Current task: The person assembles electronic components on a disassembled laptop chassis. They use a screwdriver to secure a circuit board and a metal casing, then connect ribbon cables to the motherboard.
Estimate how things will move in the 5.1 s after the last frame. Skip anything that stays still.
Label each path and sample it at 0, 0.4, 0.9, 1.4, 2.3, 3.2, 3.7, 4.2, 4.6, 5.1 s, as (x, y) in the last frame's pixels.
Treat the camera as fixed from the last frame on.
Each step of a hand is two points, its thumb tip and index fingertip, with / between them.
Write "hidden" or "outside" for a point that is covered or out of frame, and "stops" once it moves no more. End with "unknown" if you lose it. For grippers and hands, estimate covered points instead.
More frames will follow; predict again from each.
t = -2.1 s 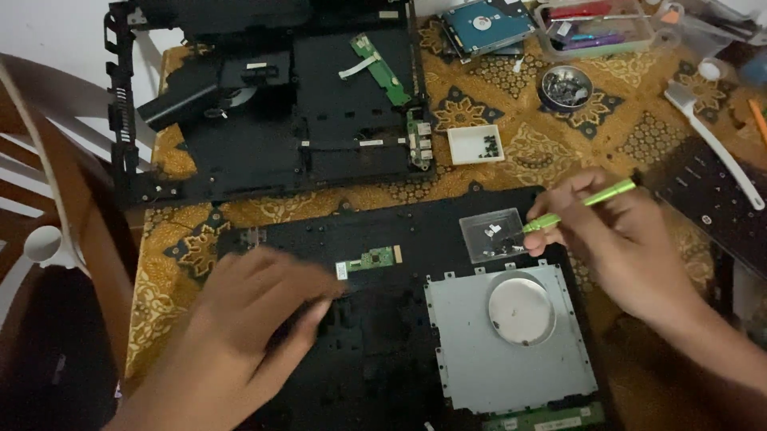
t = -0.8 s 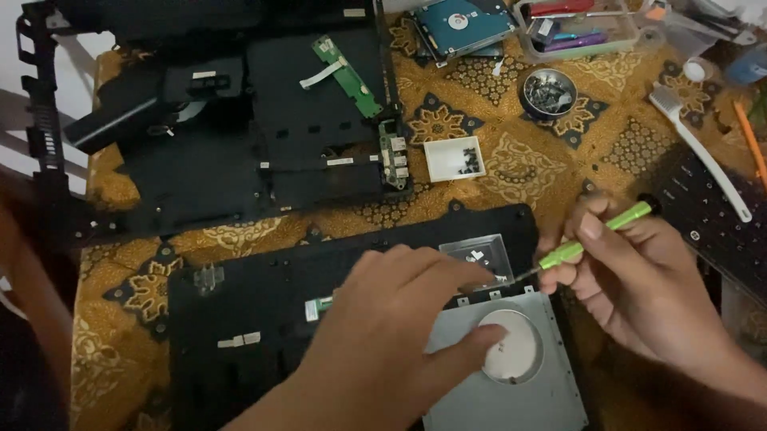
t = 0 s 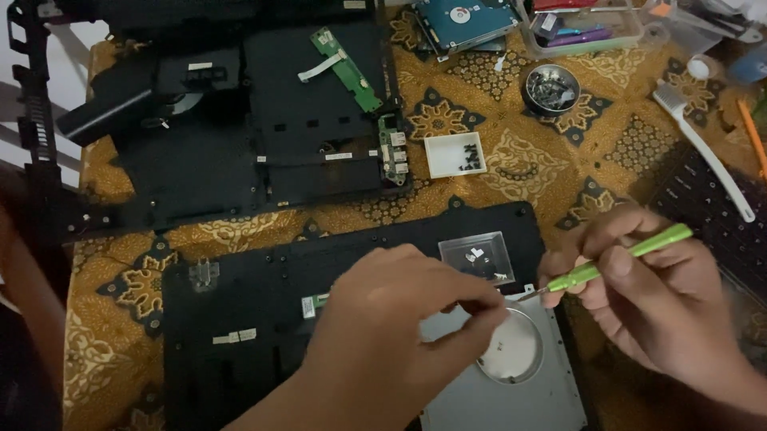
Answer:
green precision screwdriver: (609, 262) (607, 239) (594, 273) (610, 279) (640, 320) outside outside outside outside (652, 229)
left hand: (501, 311)/(505, 303) (456, 278)/(461, 271) (445, 287)/(448, 283) (441, 296)/(452, 286) (435, 296)/(450, 295) outside outside outside outside (458, 270)/(468, 265)
right hand: (604, 253)/(584, 255) (582, 224)/(561, 239) (566, 268)/(560, 257) (592, 265)/(581, 267) (616, 330)/(593, 311) outside outside outside outside (578, 260)/(666, 175)

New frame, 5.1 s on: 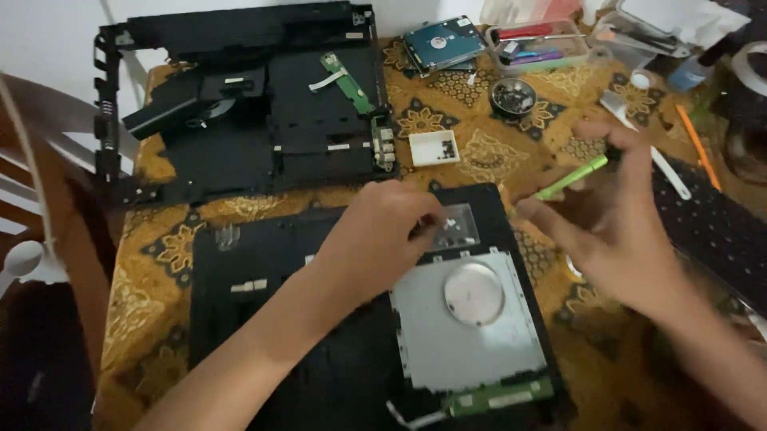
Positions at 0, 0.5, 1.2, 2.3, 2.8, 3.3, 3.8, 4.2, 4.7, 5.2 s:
green precision screwdriver: (570, 180) (535, 190) (540, 199) (546, 282) (555, 265) (569, 254) (569, 254) (599, 307) (625, 382) (631, 415)
tiny black screw: (478, 323) (478, 323) (478, 323) (478, 323) (481, 308) (489, 300) (478, 286) hidden hidden hidden
left hand: (435, 232)/(443, 228) (437, 231)/(447, 229) (434, 245)/(438, 239) (445, 231)/(438, 230) (442, 231)/(438, 225) (472, 292)/(484, 272) (475, 276)/(474, 283) (481, 282)/(446, 314) (530, 392)/(515, 423) (532, 403)/(547, 391)
right hand: (525, 214)/(571, 135) (507, 216)/(548, 144) (506, 216)/(555, 153) (507, 314)/(527, 246) (509, 298)/(514, 257) (544, 274)/(527, 260) (540, 277)/(528, 257) (550, 331)/(526, 295) (604, 416)/(637, 344) (595, 422)/(642, 370)

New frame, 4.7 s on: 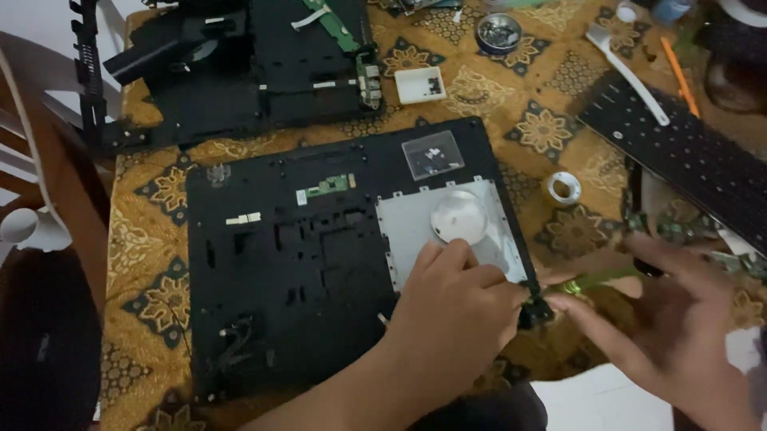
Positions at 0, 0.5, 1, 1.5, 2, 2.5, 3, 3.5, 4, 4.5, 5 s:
green precision screwdriver: (597, 277) (598, 294) (577, 290) (568, 279) (575, 288) (575, 293) (587, 289) (575, 295) (577, 295) (636, 252) (480, 86)
left hand: (512, 295)/(498, 322) (514, 307)/(528, 296) (513, 315)/(510, 299) (510, 310)/(508, 295) (510, 313)/(512, 293) (511, 312)/(512, 293) (509, 310)/(510, 292) (510, 312)/(513, 291) (508, 312)/(512, 292) (499, 328)/(514, 290) (305, 181)/(301, 173)
right hand: (578, 312)/(608, 238) (568, 310)/(608, 249) (557, 316)/(573, 258) (570, 315)/(579, 242) (543, 309)/(580, 266) (555, 318)/(590, 258) (550, 293)/(584, 270) (555, 314)/(598, 254) (563, 316)/(570, 272) (589, 265)/(656, 233) (454, 157)/(438, 97)

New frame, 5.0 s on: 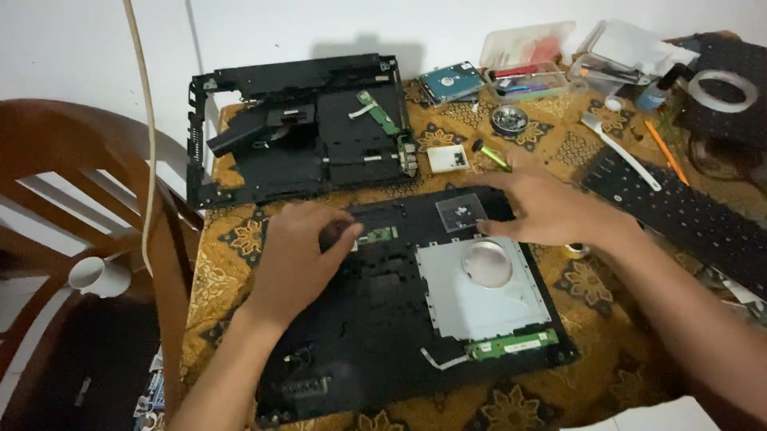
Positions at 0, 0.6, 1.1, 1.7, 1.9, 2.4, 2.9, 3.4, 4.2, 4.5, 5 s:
green precision screwdriver: (497, 159) (579, 120) (505, 194) (517, 190) (547, 164) (569, 152) (492, 119) (385, 82) (391, 125) (397, 175) (394, 169)
small clear plastic screw box: (461, 213) (526, 161) stops
round silver tin lid: (487, 263) (487, 263) (487, 263) (504, 241) (531, 215) (551, 192) (537, 195) stops
long green circuit board with white ribbon cable: (378, 113) (378, 113) (378, 113) (378, 113) (378, 113) (378, 113) (378, 113) (370, 112) (377, 160) (388, 202) (368, 214)
left hand: (360, 229)/(355, 224) (344, 227)/(336, 227) (332, 223)/(329, 223) (332, 225)/(330, 227) (333, 225)/(331, 227) (333, 225)/(333, 227) (320, 219)/(317, 227) (313, 216)/(305, 226) (304, 221)/(318, 193) (348, 249)/(354, 229) (348, 235)/(354, 234)
right hand: (480, 211)/(465, 167) (535, 183)/(540, 164) (513, 290)/(476, 221) (530, 274)/(492, 224) (557, 245)/(520, 195) (562, 210)/(542, 196) (477, 164)/(476, 155) (378, 124)/(392, 119) (393, 163)/(386, 165) (401, 198)/(407, 201) (368, 211)/(377, 202)

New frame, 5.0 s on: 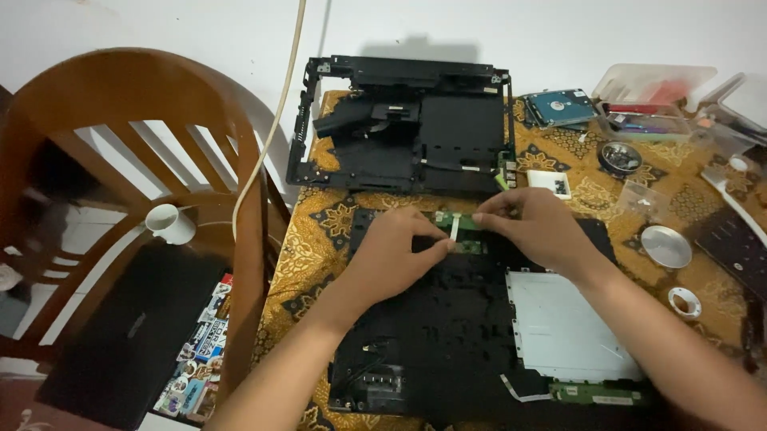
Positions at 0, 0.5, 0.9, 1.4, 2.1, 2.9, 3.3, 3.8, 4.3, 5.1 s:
green precision screwdriver: (503, 183) (493, 202) (493, 200) (520, 194) (514, 195) (554, 161) (541, 168) (536, 176) (549, 170) (545, 297)
long green circuit board with white ribbon cable: (470, 223) (462, 224) (466, 224) (472, 227) (471, 228) (514, 180) (500, 191) (494, 208) (506, 197) (470, 286)
left hand: (449, 240)/(450, 240) (427, 241)/(445, 236) (430, 242)/(447, 238) (447, 247)/(449, 244) (454, 247)/(440, 245) (453, 251)/(449, 238) (449, 238)/(449, 235) (452, 252)/(450, 245) (452, 244)/(452, 241) (416, 246)/(451, 257)
right hand: (468, 220)/(474, 213) (471, 247)/(471, 235) (470, 235)/(467, 225) (498, 234)/(497, 218) (497, 235)/(491, 219) (542, 189)/(538, 196) (530, 199)/(528, 207) (525, 210)/(522, 215) (539, 204)/(536, 208) (527, 302)/(513, 293)

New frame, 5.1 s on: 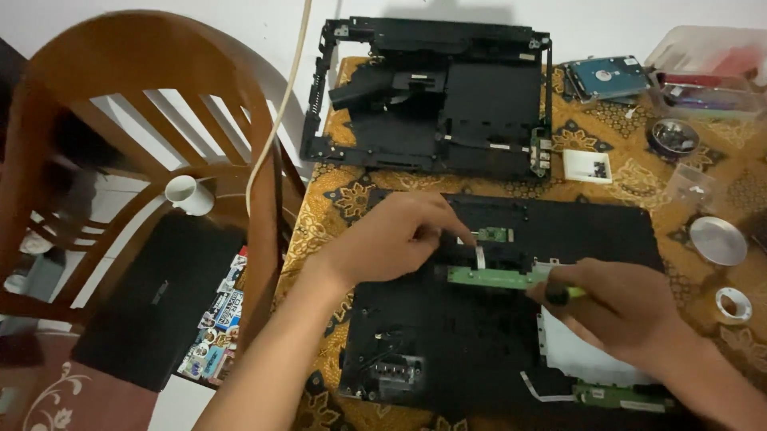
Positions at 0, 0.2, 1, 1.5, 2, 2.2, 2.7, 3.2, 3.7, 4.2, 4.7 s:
green precision screwdriver: (575, 292) (577, 290) (566, 295) (543, 293) (549, 257) (530, 198) (507, 192) (510, 188) (497, 195) (497, 189) (497, 188)
left hand: (437, 234)/(475, 248) (437, 234)/(475, 243) (441, 250)/(478, 244) (481, 255)/(477, 241) (472, 261)/(472, 237) (473, 263)/(475, 238) (465, 257)/(475, 235) (471, 253)/(476, 234) stops
right hand: (554, 296)/(538, 285) (555, 300)/(539, 287) (555, 301)/(537, 288) (537, 315)/(517, 284) (531, 291)/(525, 278) (518, 237)/(502, 217) (494, 228)/(481, 219) (497, 223)/(482, 214) (486, 233)/(478, 225) stops

